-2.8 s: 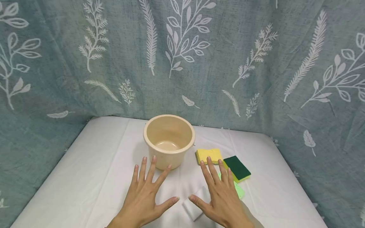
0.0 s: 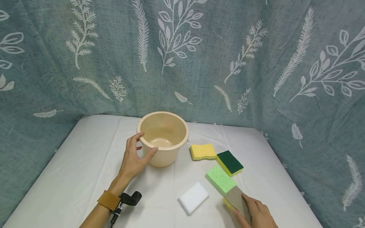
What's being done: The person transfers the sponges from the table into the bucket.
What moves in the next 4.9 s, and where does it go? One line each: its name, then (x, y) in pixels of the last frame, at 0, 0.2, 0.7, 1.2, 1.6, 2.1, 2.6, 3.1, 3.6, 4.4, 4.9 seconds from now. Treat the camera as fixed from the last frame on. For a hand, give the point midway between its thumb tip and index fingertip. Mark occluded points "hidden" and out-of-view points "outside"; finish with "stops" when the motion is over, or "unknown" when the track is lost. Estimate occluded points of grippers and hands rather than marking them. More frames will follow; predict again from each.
gray and yellow sponge: (237, 203) (236, 195) (220, 166) (189, 144) (169, 129) (161, 143) stops
white sponge: (194, 198) (194, 198) (194, 198) (194, 198) (194, 198) (194, 198) (194, 198) (194, 198) (194, 198) (187, 199) (190, 189)
right hand: (239, 198) (237, 189) (223, 163) (194, 142) (175, 129) (170, 127) (178, 136) (188, 153) (190, 173) (184, 191) (188, 183)

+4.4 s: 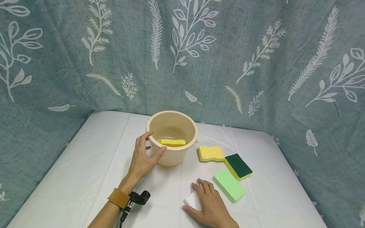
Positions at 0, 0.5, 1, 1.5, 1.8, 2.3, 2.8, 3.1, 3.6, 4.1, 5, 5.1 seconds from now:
white sponge: (194, 201) (198, 191) (205, 170) (195, 146) (187, 133) (175, 134) (164, 144) stops
light green sponge: (230, 185) (230, 185) (230, 185) (230, 185) (230, 185) (230, 185) (230, 185) (230, 185) (230, 185) (230, 185) (222, 180) (222, 180)
right hand: (191, 192) (196, 184) (201, 162) (193, 141) (185, 128) (176, 123) (181, 123) (192, 127) (213, 142) (223, 161) (222, 173) (222, 173)

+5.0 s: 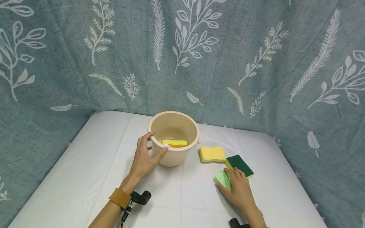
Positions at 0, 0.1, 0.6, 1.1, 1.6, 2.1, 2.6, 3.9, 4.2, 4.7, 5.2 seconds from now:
light green sponge: (225, 181) (225, 181) (225, 174) (218, 152) (185, 130) (175, 124) (167, 137) stops
right hand: (223, 174) (223, 174) (224, 167) (215, 146) (186, 125) (176, 120) (178, 122) (233, 145) (237, 153) (236, 162) (238, 163)

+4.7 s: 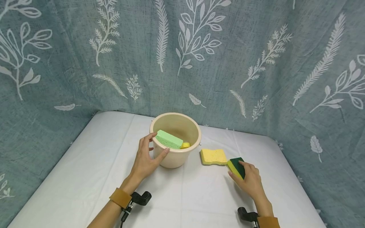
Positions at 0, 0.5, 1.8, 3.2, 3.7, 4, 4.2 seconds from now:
dark green and yellow sponge: (237, 169) (238, 168) (236, 149) (179, 132) stops
right hand: (237, 165) (240, 166) (238, 147) (184, 125) (191, 126) (200, 125) (208, 126)

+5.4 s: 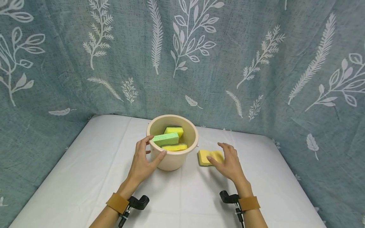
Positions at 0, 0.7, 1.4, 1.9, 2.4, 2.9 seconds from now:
pale yellow wavy sponge: (210, 158) (210, 158) (209, 158) (208, 158) (214, 149) (210, 132)
right hand: (216, 149) (213, 157) (212, 156) (214, 156) (220, 149) (216, 134)

